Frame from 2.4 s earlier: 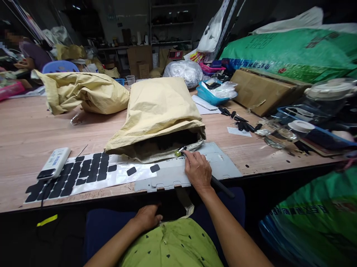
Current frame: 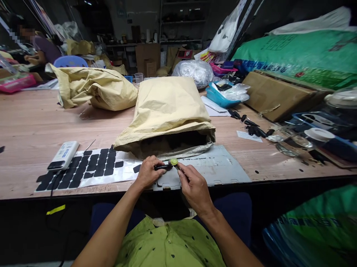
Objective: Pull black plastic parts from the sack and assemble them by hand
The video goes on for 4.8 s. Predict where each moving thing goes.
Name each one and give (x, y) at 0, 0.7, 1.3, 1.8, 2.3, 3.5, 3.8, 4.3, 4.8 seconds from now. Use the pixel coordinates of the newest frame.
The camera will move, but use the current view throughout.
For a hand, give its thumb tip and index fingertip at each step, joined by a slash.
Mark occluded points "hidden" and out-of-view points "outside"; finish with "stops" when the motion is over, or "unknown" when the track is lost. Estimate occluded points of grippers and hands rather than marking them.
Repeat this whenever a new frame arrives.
small hammer with yellow-green head: (175, 162) (185, 152) (186, 151) (186, 151) (186, 151) (175, 163) (171, 168) (182, 163) (176, 167)
black plastic part: hidden hidden hidden hidden (172, 146) (167, 168) (164, 168) (170, 168) (167, 168)
left hand: (165, 170)/(165, 166) (170, 177)/(170, 173) (165, 213)/(168, 204) (172, 144)/(170, 145) (171, 152)/(170, 149) (168, 171)/(170, 167) stops
right hand: (180, 172)/(175, 162) (193, 158)/(189, 151) (193, 158)/(190, 151) (192, 157)/(190, 151) (192, 158)/(190, 152) (181, 171)/(177, 158) (178, 176)/(172, 165) (186, 172)/(181, 162) (181, 175)/(176, 166)

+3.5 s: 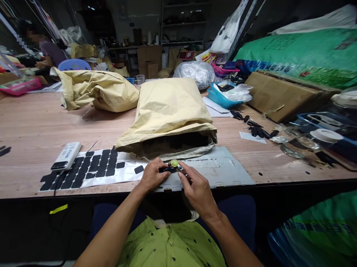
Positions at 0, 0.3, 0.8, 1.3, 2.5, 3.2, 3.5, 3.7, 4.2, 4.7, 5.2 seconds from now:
small hammer with yellow-green head: (175, 164) (171, 169) (182, 164) (177, 168) (181, 166) (176, 170) (190, 153) stops
left hand: (169, 172)/(171, 168) (168, 172)/(171, 170) (167, 172)/(169, 167) (169, 172)/(170, 167) (169, 174)/(170, 168) (169, 173)/(171, 168) (169, 173)/(170, 168) (169, 172)/(170, 168) (168, 211)/(170, 206) (177, 174)/(178, 178) (153, 139)/(151, 137)
right hand: (182, 172)/(177, 159) (179, 177)/(173, 166) (186, 173)/(181, 163) (182, 176)/(176, 167) (184, 177)/(179, 166) (182, 179)/(177, 168) (196, 160)/(192, 152) stops

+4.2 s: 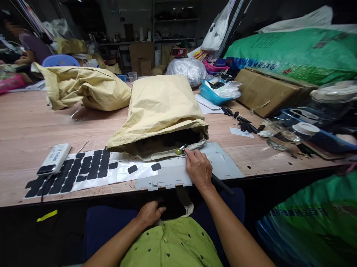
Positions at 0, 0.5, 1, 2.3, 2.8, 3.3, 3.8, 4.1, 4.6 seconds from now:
small hammer with yellow-green head: (181, 151) (182, 150) (182, 150) (168, 167) (175, 163) (185, 148) stops
black plastic part: hidden hidden hidden (159, 168) (162, 168) (161, 169) (170, 192) (166, 208) hidden
left hand: (163, 209)/(165, 204) (170, 172)/(171, 176) (146, 138)/(145, 136) (162, 170)/(164, 166) (162, 171)/(164, 166) (162, 171)/(163, 166) (171, 196)/(173, 191) (165, 213)/(167, 208) (164, 153)/(165, 157)
right hand: (189, 156)/(185, 149) (188, 156)/(185, 149) (188, 156)/(185, 149) (173, 176)/(168, 167) (179, 173)/(174, 164) (191, 155)/(187, 148) stops

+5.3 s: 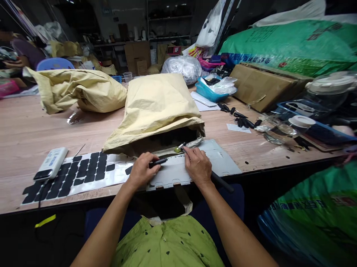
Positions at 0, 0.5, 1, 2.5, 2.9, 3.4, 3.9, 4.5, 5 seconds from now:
small hammer with yellow-green head: (180, 148) (179, 150) (164, 162) (180, 149) (180, 150) (180, 149) (180, 149) (166, 159) (169, 156)
left hand: (158, 163)/(159, 160) (160, 169)/(160, 165) (159, 168)/(161, 165) (164, 209)/(166, 203) (181, 189)/(183, 190) (165, 143)/(162, 144) (161, 168)/(161, 163) stops
right hand: (187, 154)/(184, 147) (185, 156)/(181, 149) (170, 172)/(164, 162) (188, 155)/(183, 148) (187, 155)/(184, 148) (188, 154)/(184, 148) (188, 155)/(184, 148) (171, 167)/(166, 160) (174, 166)/(169, 157)

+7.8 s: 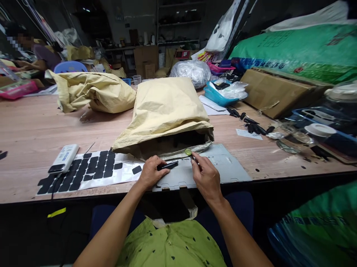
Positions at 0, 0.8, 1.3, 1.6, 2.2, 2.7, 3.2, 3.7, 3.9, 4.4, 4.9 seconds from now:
small hammer with yellow-green head: (189, 153) (177, 161) (188, 151) (187, 151) (187, 152) (187, 152) (188, 151) (174, 159) (169, 161) (180, 157) (189, 148)
left hand: (168, 169)/(167, 165) (168, 169)/(168, 165) (167, 169)/(168, 165) (170, 173)/(170, 169) (165, 216)/(165, 206) (180, 142)/(176, 143) (167, 164)/(168, 160) (167, 165)/(169, 161) (167, 165)/(168, 161) (167, 166)/(168, 161) (171, 170)/(171, 166)
right hand: (193, 161)/(189, 152) (182, 171)/(176, 161) (195, 157)/(191, 150) (193, 158)/(191, 151) (194, 157)/(191, 151) (194, 157)/(191, 151) (194, 157)/(192, 151) (181, 167)/(174, 158) (177, 168)/(171, 159) (185, 164)/(181, 156) (195, 152)/(192, 146)

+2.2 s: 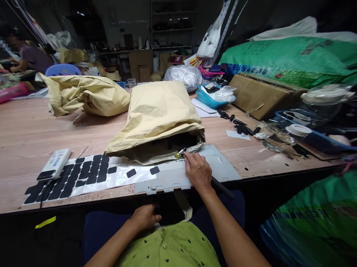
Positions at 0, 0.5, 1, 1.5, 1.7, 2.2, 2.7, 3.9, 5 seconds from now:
small hammer with yellow-green head: (181, 154) (180, 153) (181, 153) (167, 161) (163, 163) (174, 159) (182, 149) stops
left hand: (161, 219)/(160, 209) (173, 144)/(170, 145) (161, 166)/(163, 162) (161, 167)/(163, 163) (161, 167)/(163, 163) (162, 168)/(162, 163) (165, 172)/(165, 167) (163, 139)/(161, 132) (150, 136)/(149, 135)
right hand: (187, 159)/(185, 152) (187, 159)/(184, 152) (188, 158)/(185, 152) (174, 168)/(168, 160) (171, 170)/(165, 161) (178, 165)/(175, 158) (188, 154)/(186, 148) stops

